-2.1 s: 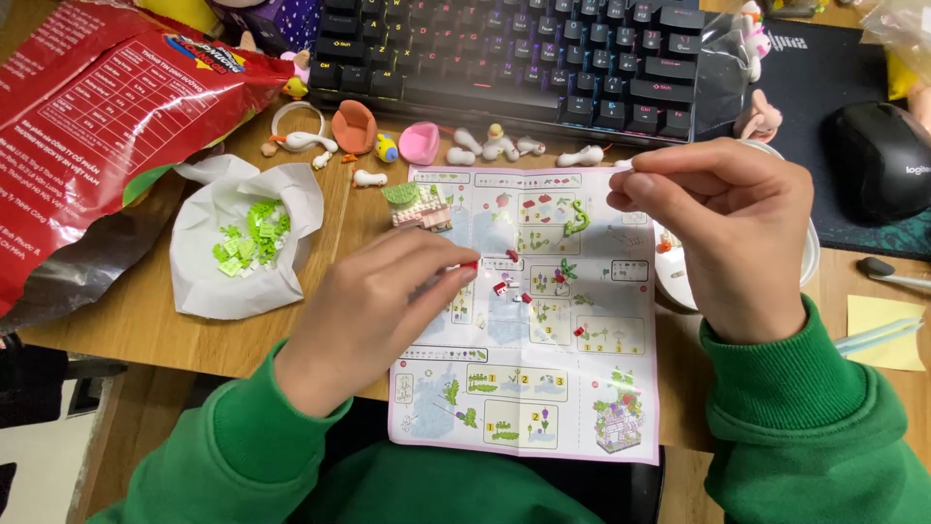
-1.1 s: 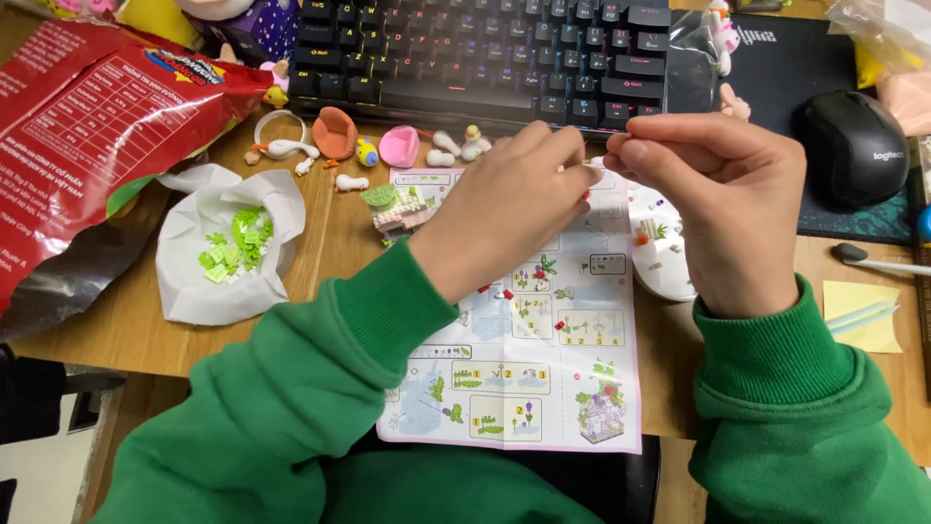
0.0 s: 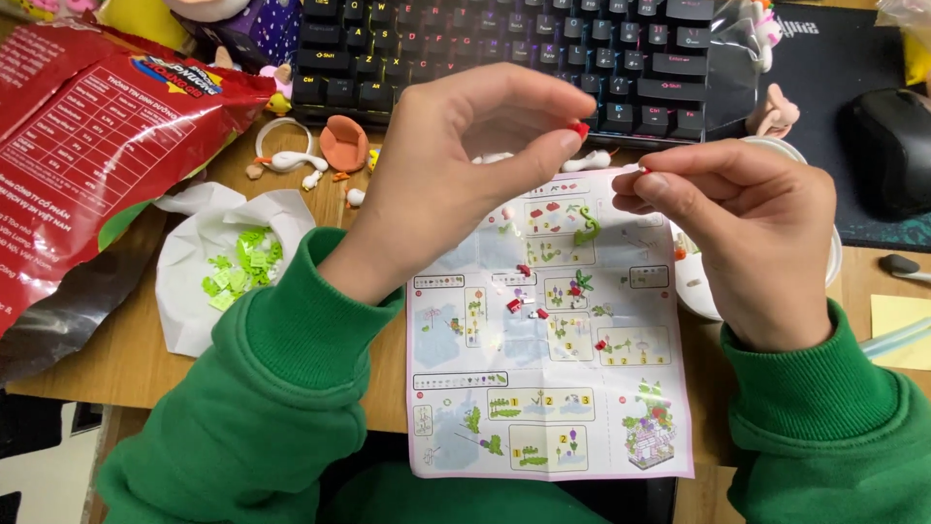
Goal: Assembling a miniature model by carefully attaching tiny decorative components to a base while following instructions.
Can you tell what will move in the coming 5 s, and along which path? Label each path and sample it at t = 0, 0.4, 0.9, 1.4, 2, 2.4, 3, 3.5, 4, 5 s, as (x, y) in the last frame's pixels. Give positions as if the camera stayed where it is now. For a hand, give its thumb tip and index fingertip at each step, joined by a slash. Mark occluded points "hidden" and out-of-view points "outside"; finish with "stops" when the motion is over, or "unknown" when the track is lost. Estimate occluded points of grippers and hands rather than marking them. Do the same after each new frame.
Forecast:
red miniature brick base: (579, 130) (556, 108) (553, 113) (565, 147) (573, 163) (583, 181) (595, 175) (595, 171) (590, 161) (610, 191)
tiny red and white piece: (643, 170) (649, 169) (649, 177) (643, 183) (626, 196) (624, 212) (637, 206) (616, 220) (622, 212) (617, 201)
left hand: (578, 140)/(586, 112) (552, 118)/(568, 94) (537, 110)/(569, 94) (560, 140)/(586, 125) (565, 160)/(580, 142) (574, 178)/(595, 160) (583, 172)/(599, 157) (582, 170)/(597, 156) (581, 180)/(593, 145) (599, 196)/(617, 187)
right hand: (641, 179)/(644, 165) (647, 177)/(655, 168) (643, 185)/(654, 177) (647, 191)/(651, 183) (627, 205)/(635, 195) (627, 220)/(629, 216) (640, 215)/(642, 211) (621, 227)/(624, 213) (627, 219)/(632, 213) (627, 200)/(632, 195)

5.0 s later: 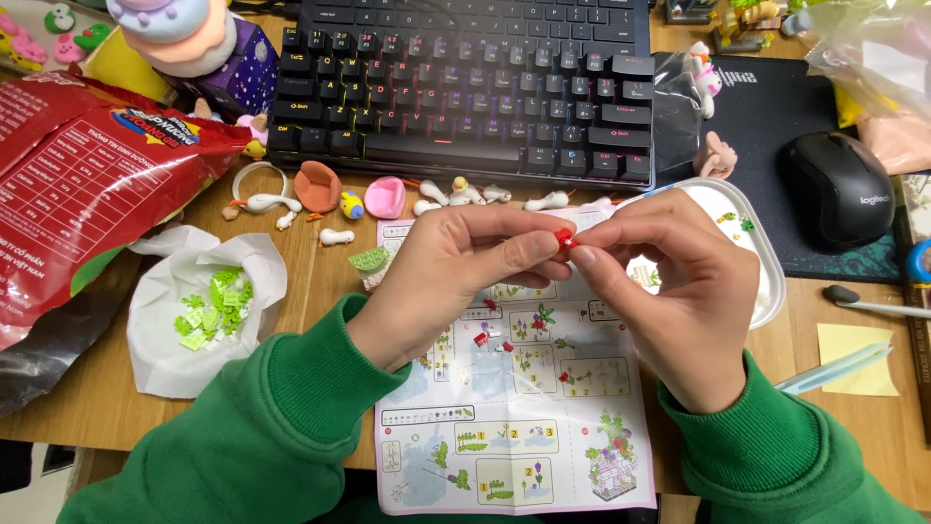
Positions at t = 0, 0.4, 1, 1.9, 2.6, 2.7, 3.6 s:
left hand: (551, 244)/(571, 233) (556, 250)/(565, 231) (554, 257)/(566, 237) (546, 243)/(566, 216) (544, 234)/(558, 217) (543, 235)/(557, 218) (549, 245)/(550, 236)
right hand: (579, 245)/(585, 240) (575, 244)/(585, 240) (572, 244)/(585, 248) (575, 241)/(558, 245) (573, 244)/(558, 240) (567, 244)/(556, 241) (559, 238)/(559, 236)

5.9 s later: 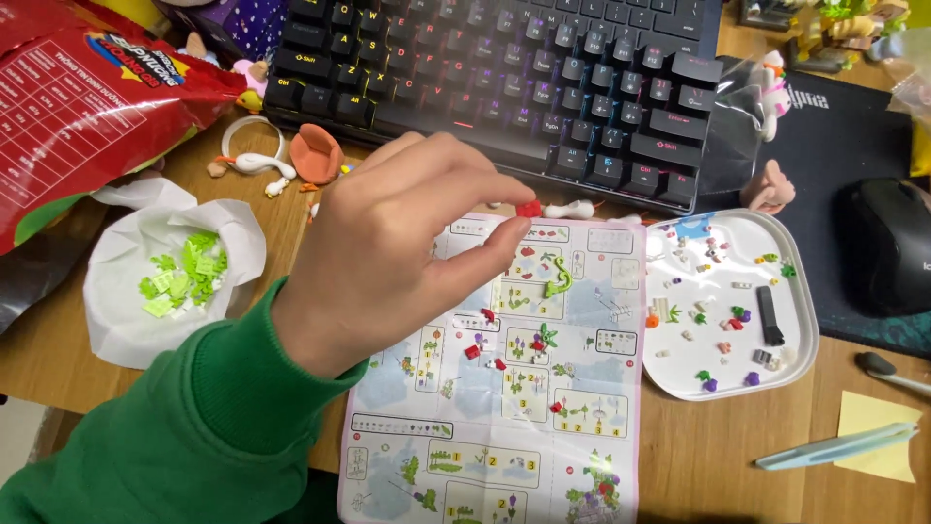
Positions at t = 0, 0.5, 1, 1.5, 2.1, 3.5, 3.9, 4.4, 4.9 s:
red miniature brick base: (528, 210) (528, 205) (520, 200) (521, 195) (523, 194) (531, 201) (552, 244) (562, 275) (560, 280)
tiny red brick piece: (487, 314) (487, 314) (487, 314) (487, 314) (487, 314) (589, 264) (576, 277) (569, 283) (568, 282)
left hand: (524, 215)/(525, 203) (524, 206)/(524, 200) (515, 204)/(517, 193) (512, 201)/(509, 194) (513, 197)/(507, 193) (521, 199)/(515, 193) (547, 248)/(539, 240) (556, 278)/(547, 261) (554, 282)/(547, 267)

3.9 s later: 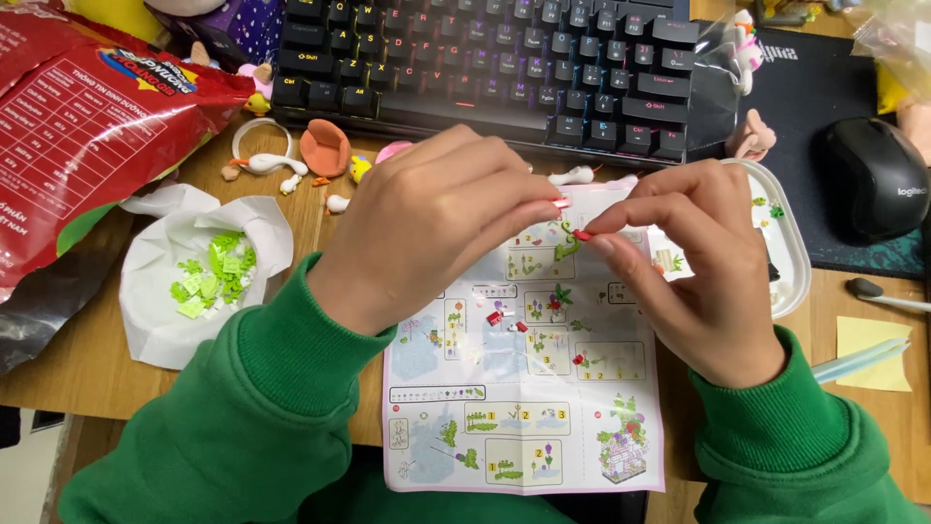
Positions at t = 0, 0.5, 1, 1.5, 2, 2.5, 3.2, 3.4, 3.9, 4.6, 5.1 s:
red miniature brick base: (560, 202) (572, 230) (570, 235) (570, 234) (578, 231) (586, 231) (583, 225) (583, 223) (589, 227) stops
left hand: (556, 206)/(546, 201) (567, 234)/(556, 220) (565, 238)/(556, 226) (561, 237)/(555, 226) (568, 241)/(568, 225) (575, 244)/(580, 223) (566, 229)/(583, 215) (562, 229)/(584, 212) (569, 236)/(587, 212) (574, 234)/(582, 214) (577, 232)/(591, 216)
right hand: (600, 232)/(598, 226) (597, 237)/(594, 230) (594, 236)/(594, 226) (594, 234)/(592, 230) (598, 229)/(606, 221) (605, 236)/(609, 211) (600, 227)/(603, 215) (598, 225)/(604, 212) (606, 229)/(610, 217) stops

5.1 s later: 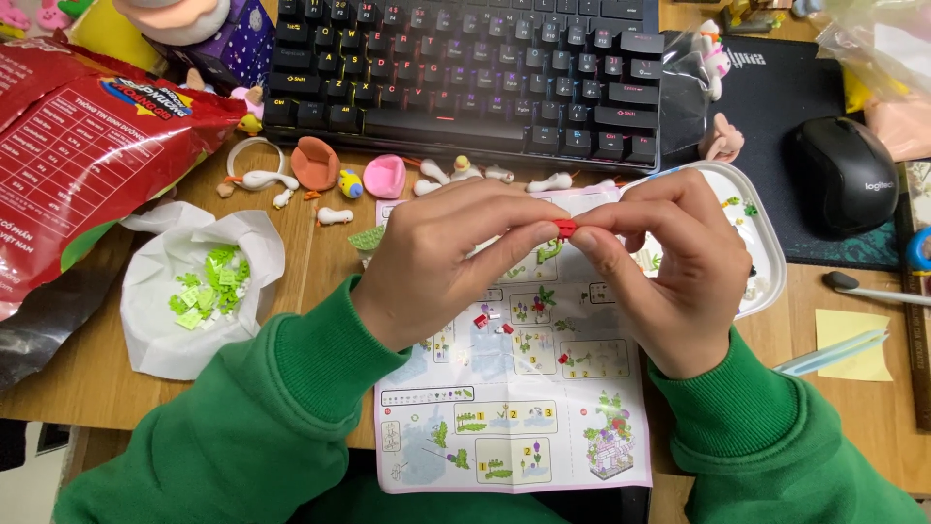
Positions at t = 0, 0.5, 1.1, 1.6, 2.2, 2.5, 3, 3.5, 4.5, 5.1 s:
red miniature brick base: (564, 229) (560, 225) (570, 227) (558, 213) (551, 218) (556, 218) (572, 231) (563, 216) (481, 129) (480, 126)
left hand: (548, 232)/(561, 217) (544, 224)/(560, 232) (559, 241)/(564, 228) (546, 224)/(557, 211) (544, 214)/(554, 213) (544, 216)/(560, 214) (553, 237)/(574, 219) (546, 217)/(568, 205) (471, 137)/(505, 126) (469, 138)/(496, 110)
right hand: (580, 225)/(586, 221) (575, 219)/(569, 212) (595, 226)/(593, 221) (572, 211)/(575, 208) (558, 212)/(570, 202) (564, 211)/(579, 195) (588, 227)/(599, 201) (570, 215)/(582, 196) (562, 255)/(547, 244) (529, 322)/(518, 308)

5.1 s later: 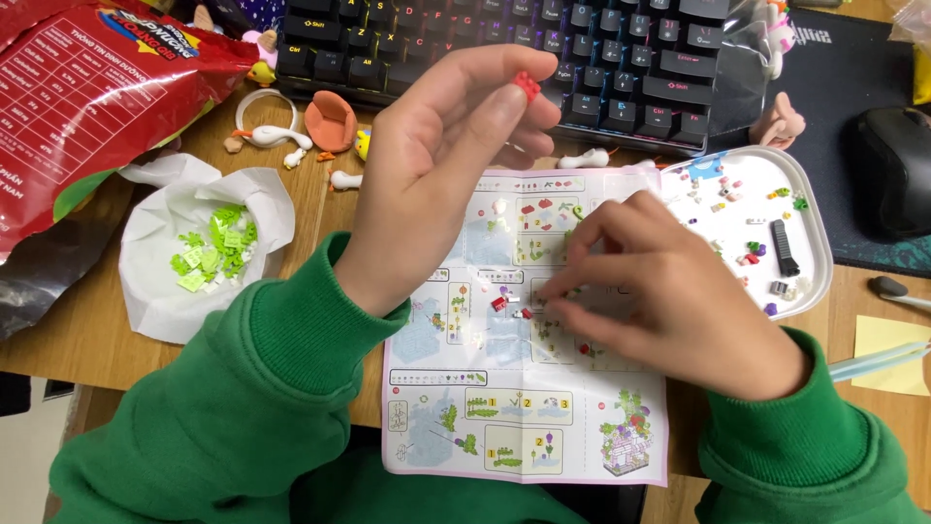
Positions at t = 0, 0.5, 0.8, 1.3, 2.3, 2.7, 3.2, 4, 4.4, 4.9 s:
red miniature brick base: (527, 86) (527, 82) (532, 84) (537, 91) (584, 158) (589, 163) (590, 168) (592, 154) stops
tiny red brick with white stud: (585, 349) (585, 349) (585, 348) (586, 345) (609, 152) (616, 151) (599, 159) (600, 158) (607, 153) (609, 154)
left hand: (514, 98)/(544, 69) (514, 97)/(546, 54) (522, 100)/(548, 60) (528, 105)/(555, 69) (575, 166)/(609, 139) (578, 169)/(606, 136) (580, 180)/(596, 118) (588, 173)/(595, 113) (590, 175)/(600, 136) (592, 178)/(605, 143)
right hand: (553, 309)/(541, 293) (612, 345)/(590, 333) (590, 364)/(587, 364) (594, 354)/(590, 351) (615, 152)/(620, 138) (616, 162)/(623, 135) (607, 165)/(608, 149) (608, 159)/(615, 150) (614, 152)/(608, 153) (621, 151)/(603, 165)

